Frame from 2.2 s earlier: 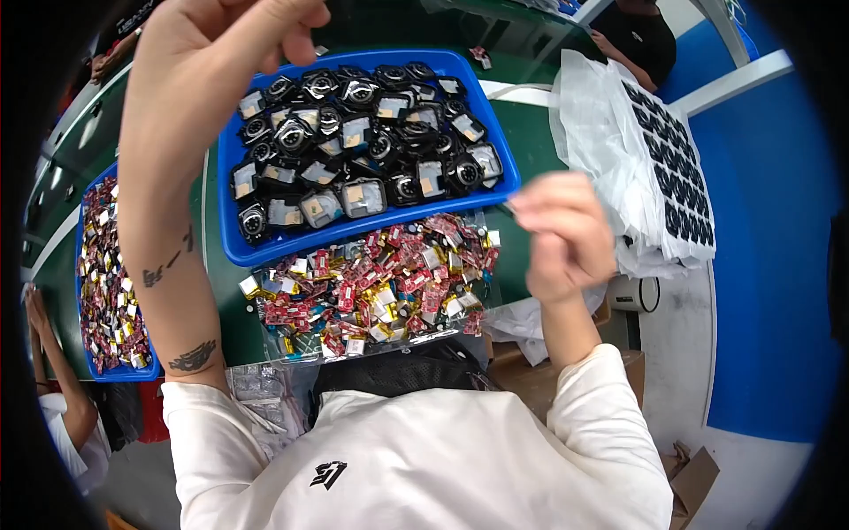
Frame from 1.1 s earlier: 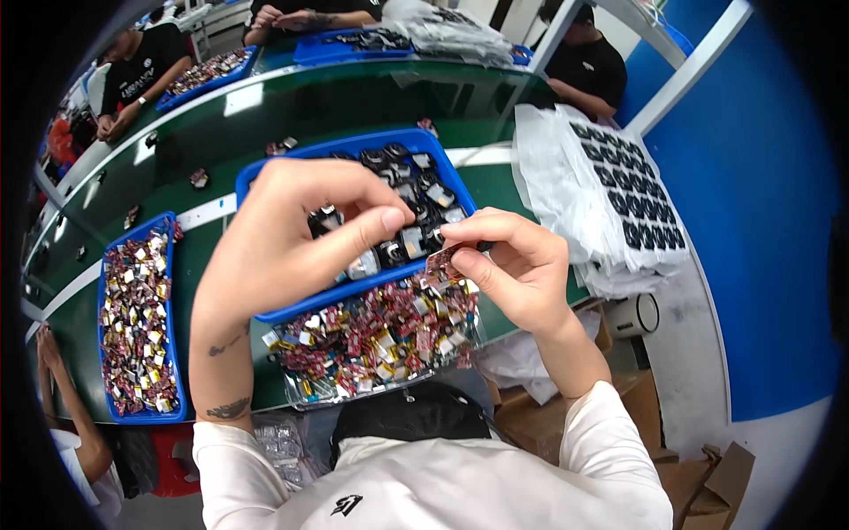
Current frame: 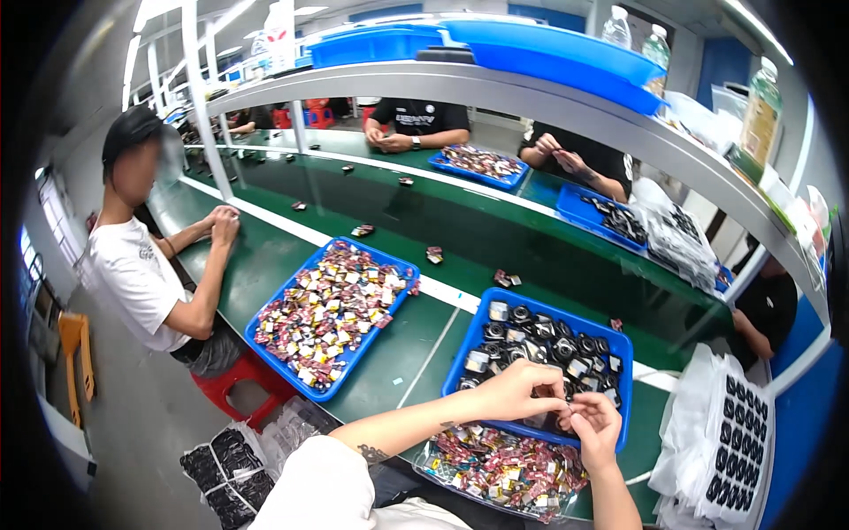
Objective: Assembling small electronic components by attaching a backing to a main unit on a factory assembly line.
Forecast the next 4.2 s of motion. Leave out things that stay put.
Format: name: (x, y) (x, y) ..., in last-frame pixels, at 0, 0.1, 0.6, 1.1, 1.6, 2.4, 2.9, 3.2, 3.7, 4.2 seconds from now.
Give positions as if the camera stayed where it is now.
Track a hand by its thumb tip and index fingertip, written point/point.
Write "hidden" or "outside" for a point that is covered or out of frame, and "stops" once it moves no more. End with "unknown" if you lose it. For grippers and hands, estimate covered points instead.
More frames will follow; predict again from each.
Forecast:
red circuit board with battery: (568, 405) (566, 403) (569, 413) (571, 429) (545, 408) (539, 387) (536, 388) (545, 391) (546, 403) (539, 403)
black smartwatch case: hidden hidden hidden hidden hidden hidden (589, 398) (581, 393) (573, 402) (562, 403)
left hand: (563, 406)/(557, 401) (561, 400)/(556, 394) (561, 412)/(561, 407) (565, 428)/(566, 426) (565, 393)/(568, 393) (562, 399)/(563, 400) (554, 402)/(549, 404) (545, 404)/(540, 406) (546, 416)/(542, 417) (546, 410)/(541, 409)
right hand: (572, 414)/(573, 405) (573, 409)/(573, 400) (573, 412)/(583, 416) (578, 423)/(583, 428) (546, 435)/(550, 431) (576, 409)/(579, 389) (587, 401)/(599, 392) (569, 403)/(582, 390) (558, 414)/(561, 391) (548, 422)/(551, 395)

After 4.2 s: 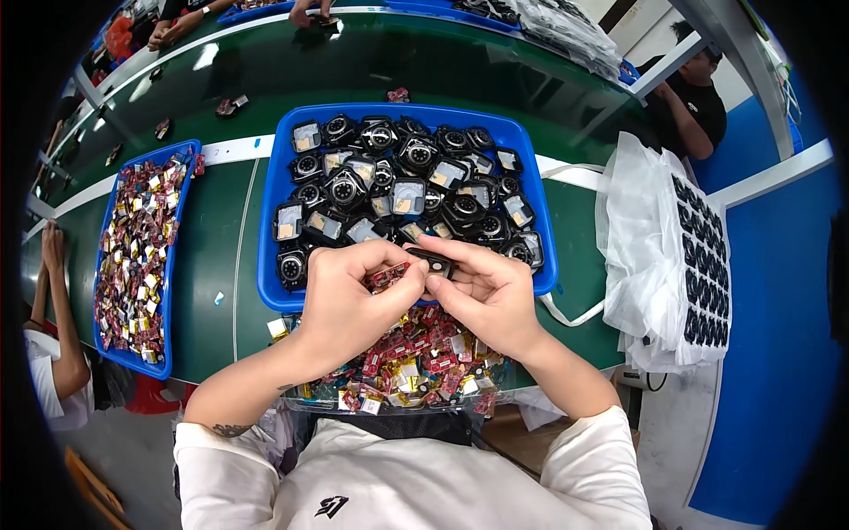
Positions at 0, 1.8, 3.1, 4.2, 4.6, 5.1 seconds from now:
red circuit board with battery: (386, 277) (458, 283) (515, 119) stops
black smartwatch case: (431, 262) (475, 263) (516, 123) stops
left hand: (419, 267)/(412, 267) (428, 262)/(401, 261) (423, 236)/(398, 285) (436, 291)/(432, 265) (434, 292)/(430, 267) (431, 281)/(425, 249)
right hand: (431, 284)/(420, 239) (449, 273)/(451, 245) (416, 355)/(421, 333) (455, 282)/(459, 281) (453, 291)/(459, 284) (446, 300)/(453, 281)

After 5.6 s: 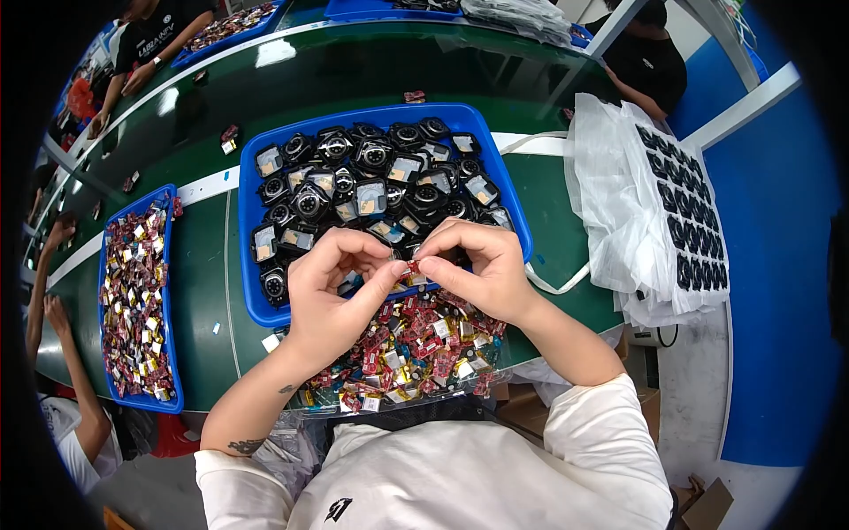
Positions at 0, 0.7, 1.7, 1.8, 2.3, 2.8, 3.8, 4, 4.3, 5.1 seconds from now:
red circuit board with battery: (413, 268) (391, 257) (389, 278) (382, 277) (343, 259) (342, 269) (360, 277) (364, 277) (368, 277) (404, 266)
black smartwatch case: hidden hidden hidden hidden (443, 208) (471, 199) (411, 263) (413, 261) (416, 257) (427, 247)
left hand: (394, 267)/(380, 243) (394, 274)/(390, 251) (412, 281)/(413, 278) (406, 280)/(408, 274) (382, 250)/(385, 246) (388, 257)/(389, 251) (391, 270)/(387, 271) (393, 270)/(387, 267) (397, 268)/(392, 263) (404, 271)/(400, 267)
right hand: (423, 265)/(424, 260) (423, 277)/(426, 269) (435, 262)/(432, 250) (439, 244)/(439, 229) (447, 236)/(431, 221) (459, 217)/(469, 202) (417, 278)/(404, 247) (415, 272)/(404, 246) (419, 265)/(408, 244) (429, 250)/(423, 224)

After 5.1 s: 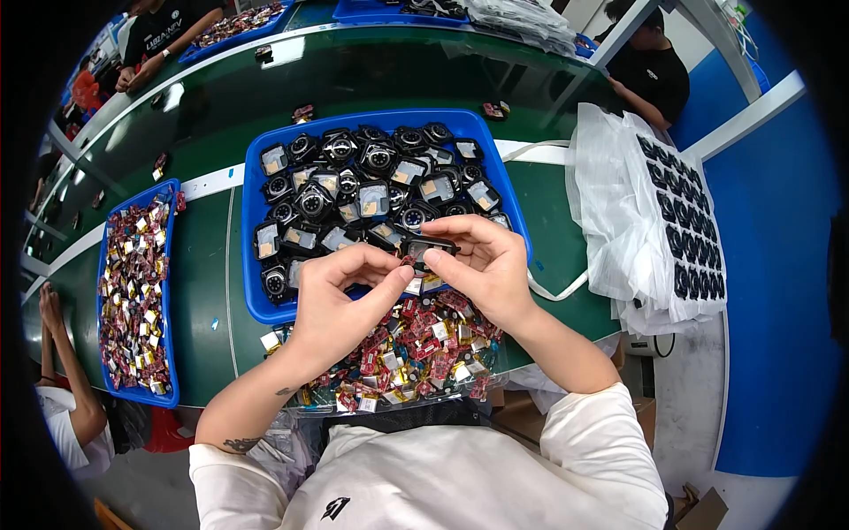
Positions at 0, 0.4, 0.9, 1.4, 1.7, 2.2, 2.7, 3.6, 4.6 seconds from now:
red circuit board with battery: (407, 265) (424, 268) (413, 264) (410, 274) (420, 266) (543, 105) (555, 116) (551, 125) (551, 125)
black smartwatch case: (430, 249) (440, 254) (424, 256) (423, 261) (435, 264) (541, 110) (553, 119) (553, 128) (553, 128)
red circuit board with battery: hidden hidden hidden hidden hidden hidden hidden (426, 271) (407, 279)
left hand: (405, 273)/(401, 269) (413, 282)/(410, 278) (407, 271)/(405, 268) (405, 272)/(397, 255) (403, 262)/(391, 230) (390, 246)/(385, 226) (383, 246)/(381, 229) (376, 224)/(384, 221) (389, 248)/(393, 241)
right hand: (431, 252)/(426, 227) (435, 254)/(435, 236) (427, 264)/(426, 242) (426, 266)/(427, 245) (441, 265)/(420, 266) (549, 107)/(545, 104) (539, 112)/(560, 116) (435, 259)/(436, 249) (423, 295)/(421, 277)

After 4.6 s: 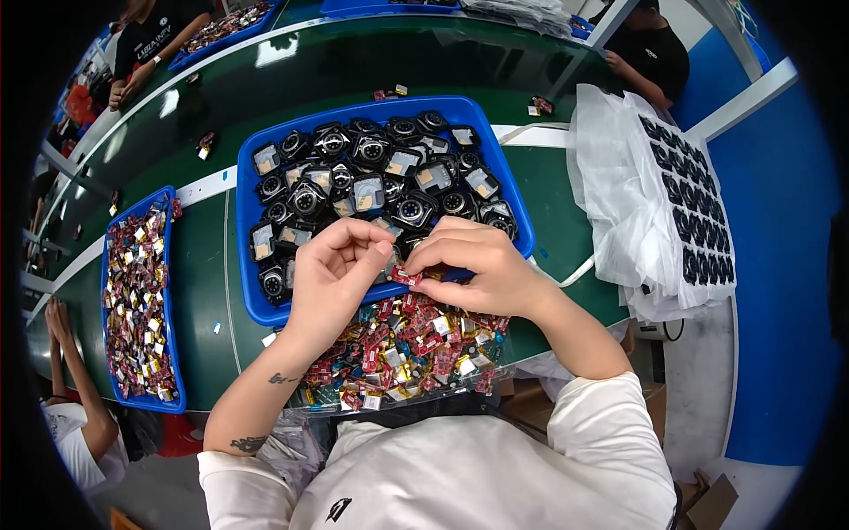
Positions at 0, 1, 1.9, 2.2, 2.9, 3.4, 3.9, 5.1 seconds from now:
red circuit board with battery: (405, 276) (428, 250) (419, 251) (420, 251) (419, 249) (412, 253) (384, 263) (396, 271)
right hand: (422, 291)/(418, 272) (430, 247)/(430, 237) (422, 250)/(423, 240) (426, 252)/(424, 241) (438, 250)/(431, 239) (431, 257)/(420, 231) (433, 255)/(422, 243) (430, 257)/(425, 249)

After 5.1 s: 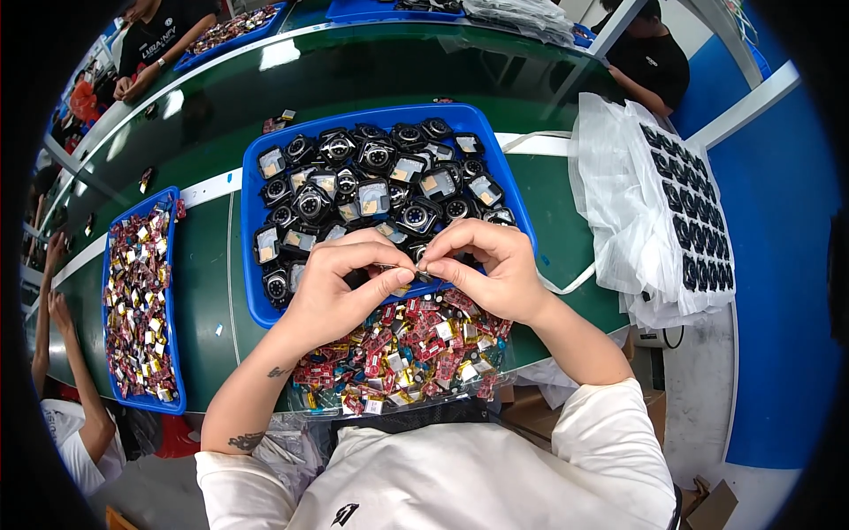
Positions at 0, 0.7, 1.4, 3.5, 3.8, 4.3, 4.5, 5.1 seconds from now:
red circuit board with battery: (402, 274) (381, 270) (391, 275) (366, 264) (367, 264) (371, 265) (372, 265) (403, 258)
left hand: (407, 275)/(409, 269) (402, 272)/(400, 270) (408, 283)/(409, 274) (399, 263)/(395, 260) (398, 261)/(397, 257) (400, 262)/(401, 255) (400, 263)/(400, 256) (397, 270)/(396, 250)
right hand: (435, 261)/(431, 253) (430, 273)/(431, 262) (430, 268)/(430, 263) (432, 250)/(430, 214) (424, 271)/(421, 237) (423, 268)/(419, 242) (425, 265)/(422, 246) (438, 251)/(436, 234)

